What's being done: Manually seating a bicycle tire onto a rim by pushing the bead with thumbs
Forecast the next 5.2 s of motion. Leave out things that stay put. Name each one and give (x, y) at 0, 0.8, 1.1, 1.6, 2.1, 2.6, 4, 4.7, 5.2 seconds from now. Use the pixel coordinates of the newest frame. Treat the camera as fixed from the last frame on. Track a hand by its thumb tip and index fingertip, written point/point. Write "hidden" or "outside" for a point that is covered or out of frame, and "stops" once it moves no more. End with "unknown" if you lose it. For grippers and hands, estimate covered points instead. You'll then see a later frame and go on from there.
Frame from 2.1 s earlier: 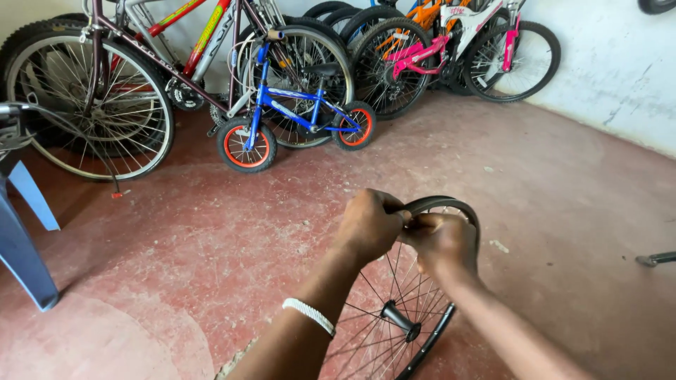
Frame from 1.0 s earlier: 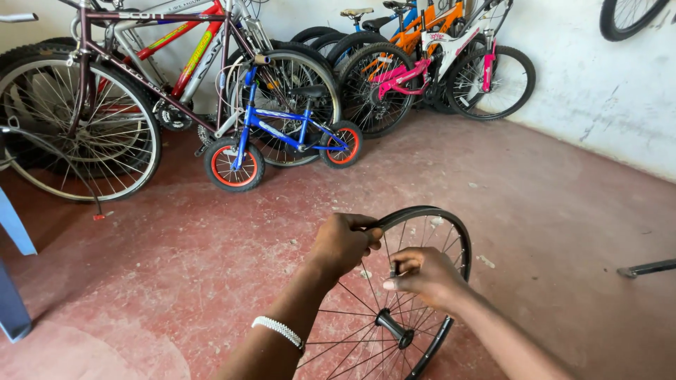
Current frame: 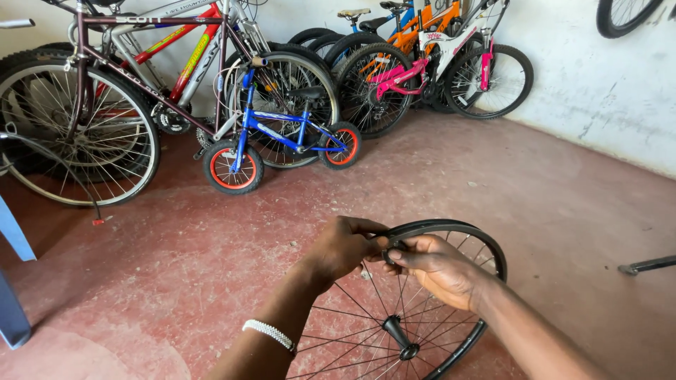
black spoked bicycle wheel: (400, 337) (400, 329) (397, 330) (404, 333) (408, 337) (406, 332) (392, 314) (410, 321) (411, 328)
left hand: (381, 241)/(391, 241) (387, 243)/(391, 236) (371, 239)/(383, 230) (388, 246)/(386, 233) (387, 244)/(385, 241) (399, 241)/(382, 247) (382, 237)/(379, 229) (401, 236)/(393, 230) (403, 241)/(395, 238)
right hand: (393, 261)/(382, 250) (389, 250)/(390, 253) (378, 253)/(373, 249) (385, 252)/(381, 255) (386, 256)/(383, 262) (398, 242)/(400, 255) (377, 272)/(377, 257) (378, 252)/(375, 254) (396, 241)/(391, 242)

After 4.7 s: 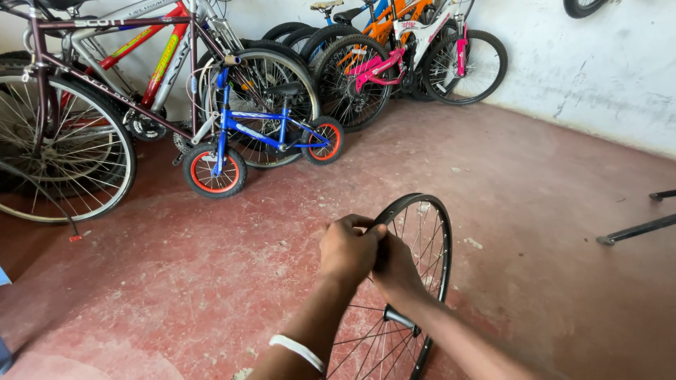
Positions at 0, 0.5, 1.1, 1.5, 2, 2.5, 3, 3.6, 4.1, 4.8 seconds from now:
black spoked bicycle wheel: (396, 317) (398, 323) (381, 319) (379, 325) (374, 319) (390, 318) (390, 319) (389, 319) (388, 320) (392, 329)
small round spoke wrench: hidden hidden hidden hidden hidden (390, 230) (392, 247) (369, 249) stops
left hand: (381, 232)/(374, 226) (384, 237)/(376, 234) (370, 241)/(352, 241) (363, 243)/(360, 237) (357, 238)/(361, 225) (368, 235)/(364, 233) (370, 226)/(365, 230) (368, 241)/(367, 231) (365, 234)/(364, 229) (360, 242)/(370, 233)
right hand: (360, 250)/(357, 252) (379, 237)/(374, 238) (371, 263)/(360, 248) (365, 258)/(365, 251) (378, 237)/(369, 241) (369, 228)/(391, 229) (381, 255)/(394, 252) (359, 269)/(364, 242) (367, 264)/(357, 251) (366, 264)/(354, 262)

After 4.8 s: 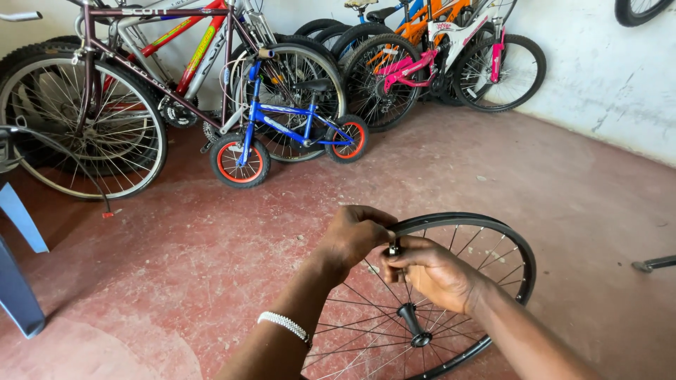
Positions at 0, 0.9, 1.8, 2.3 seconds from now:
black spoked bicycle wheel: (413, 324) (413, 316) (421, 312) (400, 322)
small round spoke wrench: (393, 248) (406, 241) (408, 228) (409, 250)
left hand: (386, 236)/(396, 228) (393, 233)/(394, 224) (380, 246)/(379, 234) (380, 236)/(382, 234)
right hand: (391, 258)/(378, 255) (391, 235)/(402, 250) (402, 234)/(411, 243) (414, 258)/(420, 271)

